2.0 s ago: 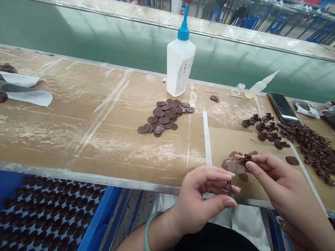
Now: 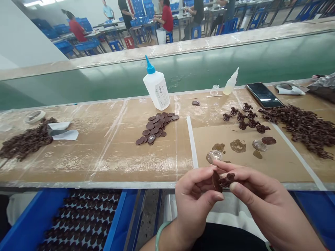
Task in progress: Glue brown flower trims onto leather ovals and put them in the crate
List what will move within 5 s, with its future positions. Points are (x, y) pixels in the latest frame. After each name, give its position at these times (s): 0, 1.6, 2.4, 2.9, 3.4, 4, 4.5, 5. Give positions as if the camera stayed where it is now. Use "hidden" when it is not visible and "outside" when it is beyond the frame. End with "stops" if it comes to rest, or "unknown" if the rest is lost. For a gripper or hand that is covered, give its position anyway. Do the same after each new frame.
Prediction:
brown leather oval: (216, 182) hidden hidden (232, 189) (230, 187) (233, 190) (235, 190) (233, 187)
brown flower trim: (228, 180) hidden hidden (237, 188) (238, 187) (239, 190) (240, 190) (238, 188)

